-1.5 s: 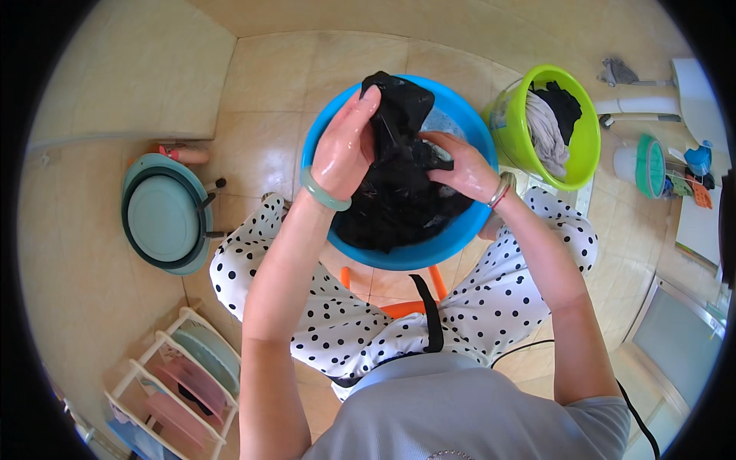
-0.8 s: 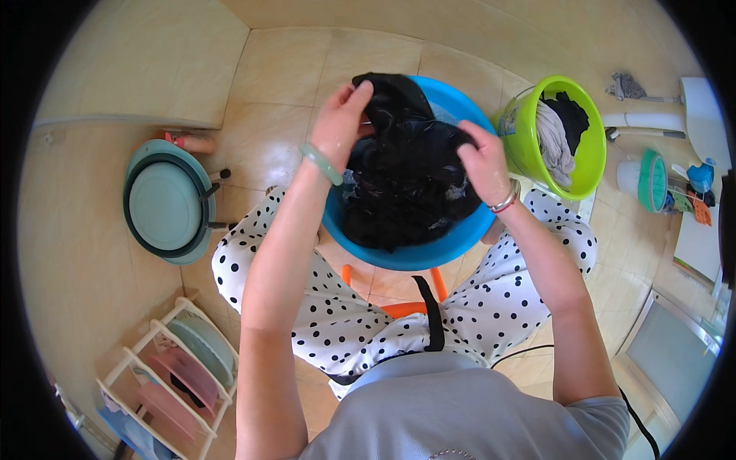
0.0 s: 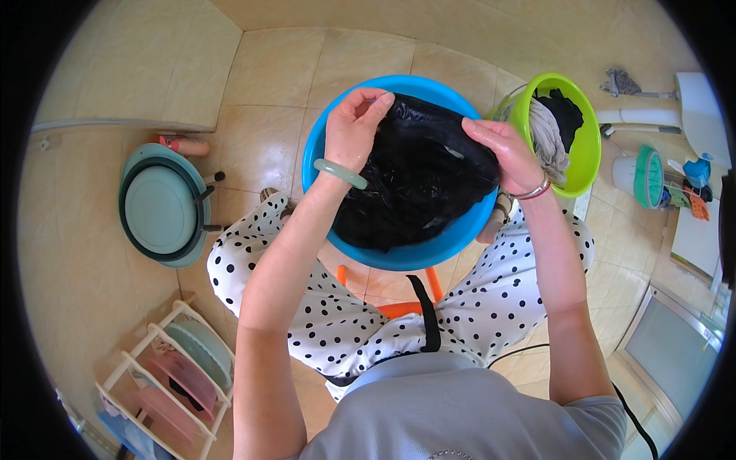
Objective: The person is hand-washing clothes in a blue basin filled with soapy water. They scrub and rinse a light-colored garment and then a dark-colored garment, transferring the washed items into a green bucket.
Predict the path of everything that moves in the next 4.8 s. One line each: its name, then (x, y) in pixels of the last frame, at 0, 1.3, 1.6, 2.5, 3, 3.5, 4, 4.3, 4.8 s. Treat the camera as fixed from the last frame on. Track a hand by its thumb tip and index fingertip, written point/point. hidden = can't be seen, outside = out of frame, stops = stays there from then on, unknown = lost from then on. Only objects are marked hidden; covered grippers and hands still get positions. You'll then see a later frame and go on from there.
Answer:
wet black garment: (422, 161) (424, 174) (427, 172) (427, 170) (434, 177) (429, 171) (430, 170) (426, 165) (433, 170)
left hand: (389, 95)/(388, 100) (401, 139)/(415, 143) (400, 150)/(404, 167) (392, 155)/(405, 159) (430, 159)/(442, 161) (396, 149)/(394, 142) (401, 143)/(416, 153) (405, 152)/(414, 158) (393, 148)/(402, 157)
right hand: (471, 124)/(453, 129) (395, 168)/(402, 169) (377, 182)/(381, 179) (383, 169)/(392, 172) (439, 133)/(442, 138) (454, 108)/(446, 122) (395, 156)/(404, 166) (392, 163)/(400, 170) (381, 169)/(389, 176)

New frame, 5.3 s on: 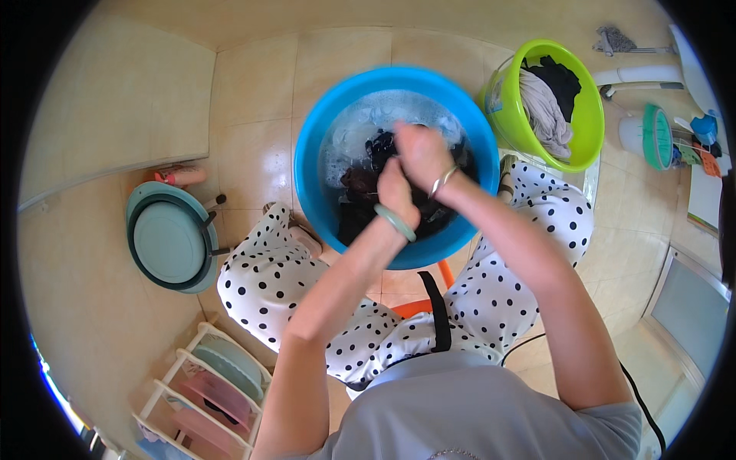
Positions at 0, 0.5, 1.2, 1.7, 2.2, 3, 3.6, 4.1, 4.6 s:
wet black garment: (414, 178) (422, 173) (410, 166) (413, 164) (416, 166) (413, 176) (391, 188) (417, 164) (423, 165)
left hand: (411, 158)/(419, 160) (399, 143)/(414, 139) (362, 115)/(376, 125) (378, 146)/(392, 150) (375, 150)/(387, 147) (355, 117)/(388, 121) (347, 113)/(364, 122) (368, 143)/(373, 154) (378, 147)/(388, 156)
right hand: (387, 144)/(396, 149) (416, 118)/(420, 113) (419, 108)/(420, 110) (364, 171)/(373, 175) (364, 181)/(365, 173) (408, 119)/(402, 116) (391, 162)/(385, 146) (362, 179)/(373, 183) (379, 152)/(389, 162)

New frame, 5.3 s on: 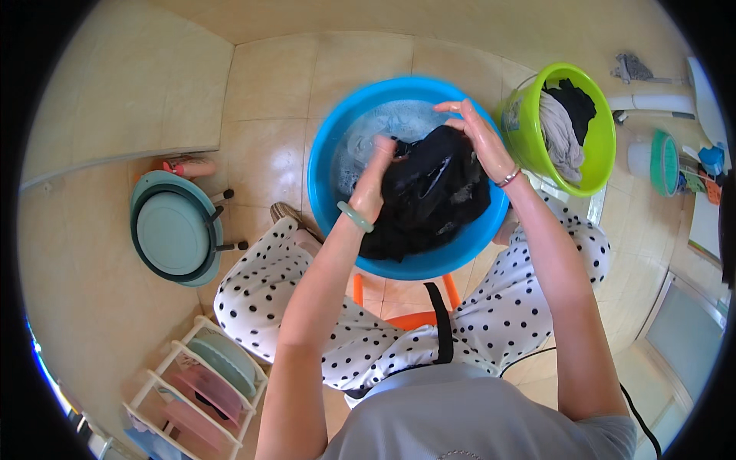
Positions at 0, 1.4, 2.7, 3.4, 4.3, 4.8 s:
wet black garment: (430, 186) (428, 167) (428, 175) (442, 185) (443, 191) (413, 187)
left hand: (402, 151)/(410, 147) (388, 148)/(403, 148) (399, 152)/(410, 159) (397, 167)/(407, 170) (402, 160)/(406, 155) (396, 166)/(384, 154)
right hand: (459, 114)/(441, 116) (378, 189)/(392, 191) (392, 199)/(393, 195) (395, 169)/(403, 176) (477, 172)/(465, 153) (412, 164)/(415, 144)

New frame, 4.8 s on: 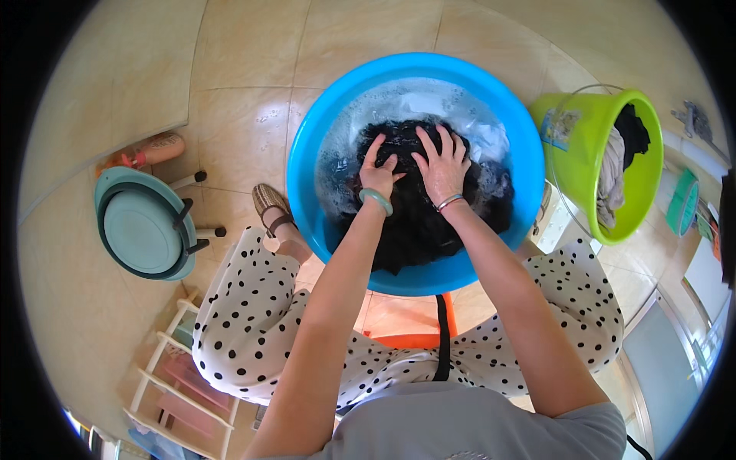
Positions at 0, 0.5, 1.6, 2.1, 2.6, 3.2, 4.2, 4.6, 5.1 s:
wet black garment: (416, 184) (443, 184) (424, 179) (442, 188) (433, 200) (440, 171) (424, 194) (441, 189) (452, 194)
left hand: (397, 155)/(382, 136) (407, 145)/(410, 131) (392, 144)/(396, 139) (409, 150)/(400, 136) (388, 157)/(400, 152) (495, 210)/(474, 218) (403, 152)/(407, 129) (387, 127)/(416, 125) (386, 160)/(398, 159)
right hand: (417, 156)/(424, 131) (398, 208)/(398, 194) (438, 140)/(448, 134) (401, 213)/(396, 209) (412, 139)/(415, 149) (460, 172)/(472, 132) (430, 146)/(436, 130) (378, 241)/(391, 234) (399, 164)/(407, 175)

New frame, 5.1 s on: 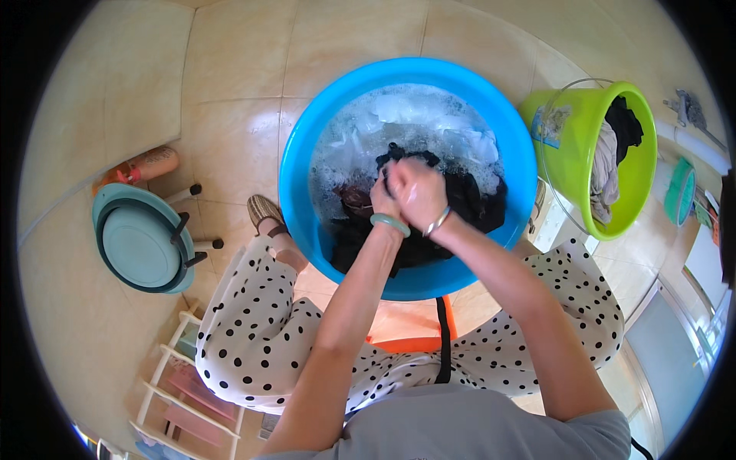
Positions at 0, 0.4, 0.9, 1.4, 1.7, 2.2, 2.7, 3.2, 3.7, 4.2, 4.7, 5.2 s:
wet black garment: (446, 198) (425, 197) (443, 197) (432, 209) (444, 202) (413, 205) (439, 196) (445, 199) (446, 199) (411, 195) (438, 198) (446, 215)
left hand: (379, 166)/(391, 165) (390, 155)/(400, 153) (385, 146)/(393, 140) (393, 161)/(403, 173) (377, 167)/(389, 173) (366, 151)/(382, 144) (380, 156)/(393, 162) (383, 165)/(395, 170) (385, 163)/(395, 170) (370, 146)/(376, 141) (390, 150)/(404, 148) (382, 184)/(394, 191)
right hand: (392, 170)/(400, 181) (425, 140)/(433, 145) (390, 185)/(392, 179) (415, 147)/(417, 158) (382, 194)/(393, 201) (417, 158)/(417, 148) (359, 237)/(378, 237) (388, 182)/(399, 194) (389, 180)/(400, 185) (419, 147)/(427, 142) (366, 239)/(377, 235) (379, 218)/(391, 224)

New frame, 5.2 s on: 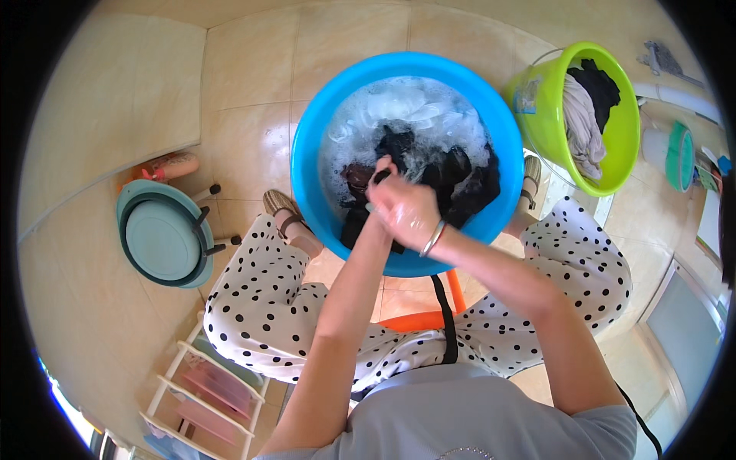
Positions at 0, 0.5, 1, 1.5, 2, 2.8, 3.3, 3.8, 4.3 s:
wet black garment: (439, 184) (414, 173) (425, 182) (489, 191) (474, 201) (429, 207) (411, 194) (455, 187) (458, 178)
left hand: (381, 163)/(392, 169) (360, 121)/(363, 122) (428, 183)/(416, 150) (406, 172)/(407, 155) (437, 194)/(434, 165) (399, 196)/(399, 154) (407, 143)/(412, 131) (517, 276)/(499, 234) (506, 259)/(506, 231)
right hand: (377, 186)/(389, 192) (452, 155)/(455, 142) (438, 150)/(443, 147) (644, 157)/(619, 131) (553, 155)/(510, 135) (480, 152)/(477, 148) (452, 164)/(456, 157) (468, 176)/(461, 172) (459, 162)/(448, 154)

